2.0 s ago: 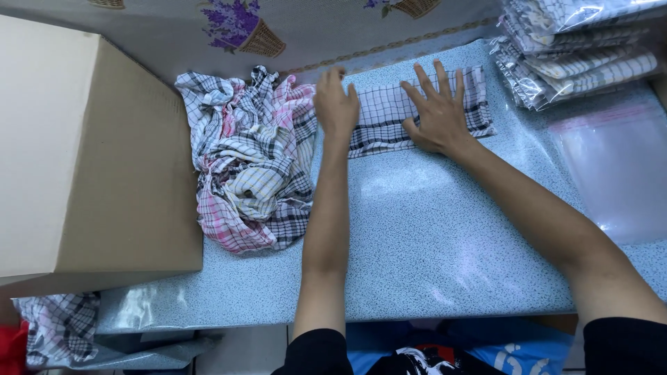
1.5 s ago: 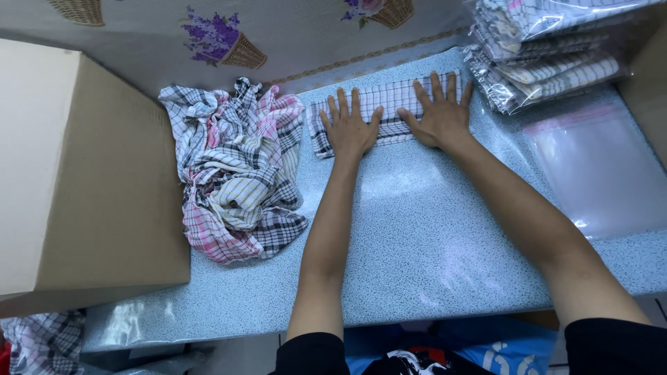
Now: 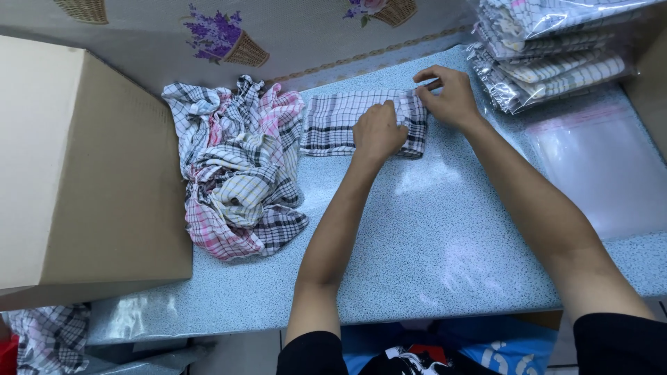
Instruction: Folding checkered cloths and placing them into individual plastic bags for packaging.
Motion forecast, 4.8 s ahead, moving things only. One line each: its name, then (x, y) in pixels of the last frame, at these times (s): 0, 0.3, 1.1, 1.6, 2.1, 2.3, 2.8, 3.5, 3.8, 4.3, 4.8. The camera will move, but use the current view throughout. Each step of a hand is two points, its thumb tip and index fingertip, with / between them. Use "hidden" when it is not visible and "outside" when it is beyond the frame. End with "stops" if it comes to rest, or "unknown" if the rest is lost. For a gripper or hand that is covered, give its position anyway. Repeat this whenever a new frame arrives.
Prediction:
black and white checkered cloth: (365, 123) (364, 124) (402, 122) (409, 135) (413, 133) (420, 133) (410, 137) (386, 70) (399, 124) (391, 125) (391, 125)
left hand: (404, 127)/(393, 121) (432, 141)/(421, 131) (420, 141)/(417, 130) (382, 156)/(380, 142) (384, 148)/(377, 140) (392, 150)/(390, 140) (377, 149)/(373, 145) (350, 86)/(357, 74) (378, 148)/(373, 120) (396, 106)/(377, 93) (497, 143)/(513, 133)
right hand: (418, 89)/(414, 80) (421, 103)/(413, 100) (431, 70)/(432, 73) (397, 101)/(398, 83) (411, 98)/(406, 88) (420, 101)/(413, 88) (398, 112)/(395, 90) (424, 58)/(420, 53) (433, 125)/(420, 113) (388, 129)/(388, 104) (387, 127)/(390, 105)

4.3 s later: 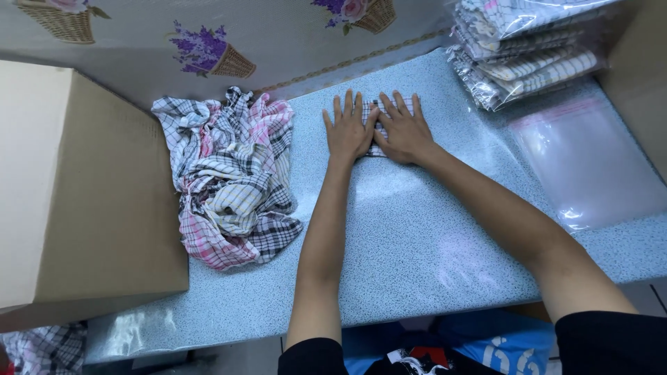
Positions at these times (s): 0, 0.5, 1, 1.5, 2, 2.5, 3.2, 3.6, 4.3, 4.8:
black and white checkered cloth: (377, 127) (377, 127) (377, 127) (378, 118) (381, 107) (376, 108) (379, 105) (396, 88) (377, 106) (376, 115)
clear plastic bag: (584, 159) (584, 159) (597, 163) (397, 71) (299, 78) (257, 59) (315, 83) (338, 138) (367, 162) (364, 146)
left hand: (380, 107)/(362, 96) (478, 138)/(493, 128) (533, 150)/(534, 152) (366, 61)/(356, 46) (293, 77)/(294, 77) (245, 73)/(228, 61) (299, 102)/(295, 73) (321, 144)/(313, 136) (369, 164)/(364, 149) (351, 132)/(353, 130)
right hand: (373, 130)/(373, 106) (372, 128)/(374, 107) (381, 122)/(379, 105) (379, 118)/(383, 96) (390, 103)/(392, 94) (382, 111)/(373, 104) (389, 112)/(382, 107) (404, 92)/(401, 87) (379, 112)/(385, 112) (383, 116)/(382, 116)

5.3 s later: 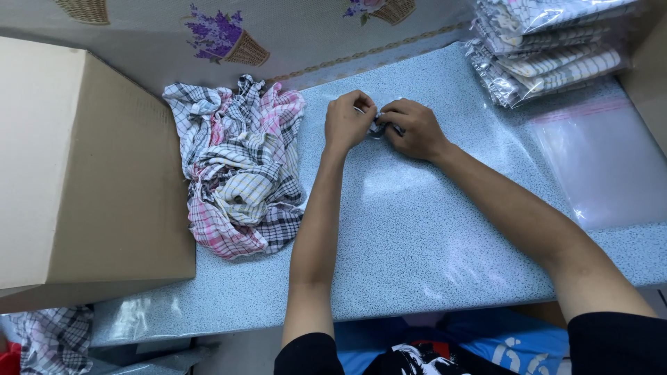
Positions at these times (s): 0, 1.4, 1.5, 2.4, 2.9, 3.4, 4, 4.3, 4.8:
black and white checkered cloth: (380, 122) (417, 110) (412, 98) (416, 103) (403, 102) (408, 106) (404, 103) (407, 107) (411, 107)
clear plastic bag: (380, 125) (389, 56) (384, 47) (404, 65) (393, 61) (395, 63) (394, 57) (398, 60) (402, 62)
left hand: (370, 110)/(372, 108) (413, 109)/(386, 72) (406, 97)/(350, 67) (394, 102)/(381, 59) (380, 87)/(357, 60) (385, 91)/(380, 67) (374, 92)/(375, 58) (390, 86)/(385, 62) (389, 89)/(389, 65)
right hand: (386, 121)/(380, 120) (419, 64)/(426, 69) (426, 56)/(429, 62) (442, 61)/(448, 41) (415, 65)/(421, 59) (426, 67)/(424, 59) (422, 64)/(439, 58) (419, 68)/(445, 52) (436, 64)/(442, 58)

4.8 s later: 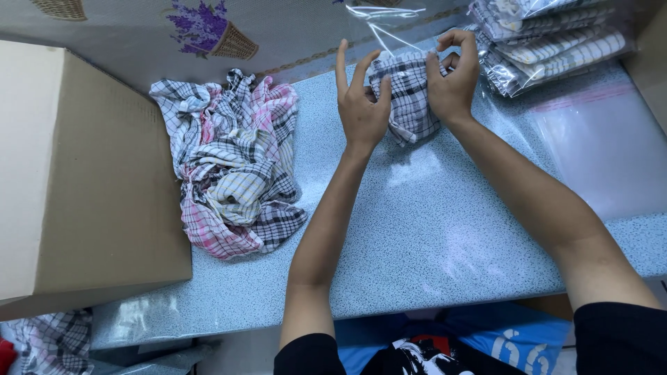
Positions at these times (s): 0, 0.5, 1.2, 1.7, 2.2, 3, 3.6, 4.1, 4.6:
black and white checkered cloth: (407, 98) (380, 84) (387, 66) (386, 52) (379, 52) (376, 55) (377, 72) (377, 75) (382, 79)
clear plastic bag: (396, 50) (376, 61) (386, 75) (387, 82) (379, 71) (376, 70) (377, 80) (377, 82) (384, 87)
left hand: (384, 79)/(383, 55) (340, 67)/(344, 59) (351, 72)/(350, 70) (348, 63)/(340, 44) (351, 68)/(340, 37) (352, 70)/(323, 21) (349, 61)/(328, 24) (347, 59)/(332, 32) (358, 66)/(351, 45)
right hand: (432, 51)/(438, 45) (437, 56)/(409, 32) (417, 48)/(415, 50) (421, 37)/(438, 72) (410, 50)/(411, 31) (405, 54)/(418, 16) (405, 53)/(413, 47) (400, 69)/(407, 35) (403, 63)/(408, 38)

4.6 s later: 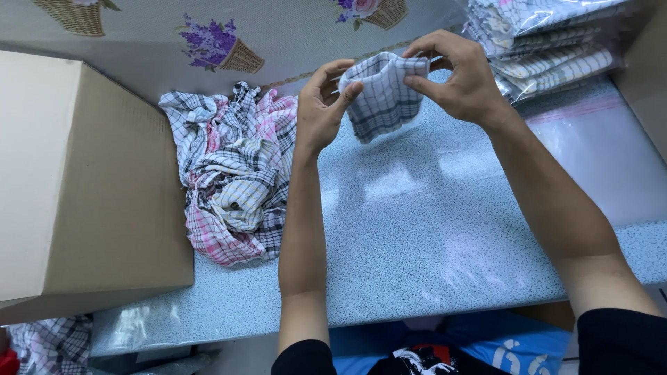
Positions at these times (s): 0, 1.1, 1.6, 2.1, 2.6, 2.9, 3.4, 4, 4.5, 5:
black and white checkered cloth: (382, 95) hidden (532, 7) (556, 12) stops
clear plastic bag: (385, 102) hidden (532, 12) (556, 16) stops
pink and white checkered cloth: (276, 114) (276, 114) (276, 114) (276, 114) (276, 114) (276, 114) (287, 124) (400, 144) (405, 112) (390, 96)
left hand: (361, 83)/(354, 63) (330, 66)/(326, 56) (339, 71)/(329, 58) (343, 74)/(333, 60) (350, 118)/(329, 108) (327, 123)/(304, 109) (327, 120)/(327, 117) (367, 94)/(360, 93) (335, 72)/(334, 79) (310, 66)/(316, 60)

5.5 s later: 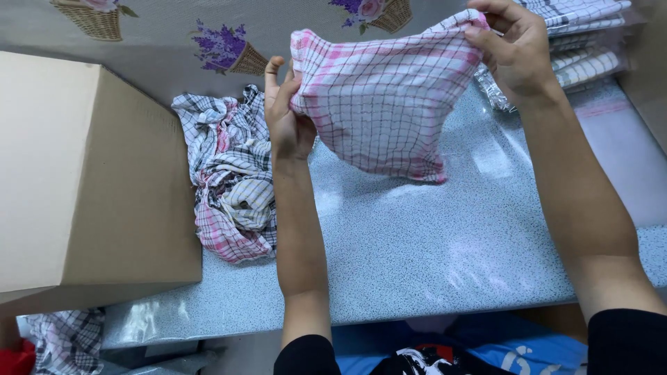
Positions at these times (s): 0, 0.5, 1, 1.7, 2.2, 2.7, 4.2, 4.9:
pink and white checkered cloth: (380, 104) (393, 140) (388, 149) (377, 129) (387, 142) (388, 145) (388, 142) (389, 138)
left hand: (301, 79)/(280, 62) (323, 106)/(328, 96) (384, 140)/(375, 109) (438, 181)/(436, 161) (452, 181)/(451, 168) (418, 178)/(402, 116) (329, 171)/(328, 168) (326, 146)/(325, 142)
right hand: (464, 33)/(469, 10) (445, 65)/(443, 40) (430, 113)/(431, 109) (430, 117)/(428, 95) (423, 100)/(430, 73) (420, 90)/(423, 64) (411, 107)/(418, 91) (415, 108)/(419, 93)

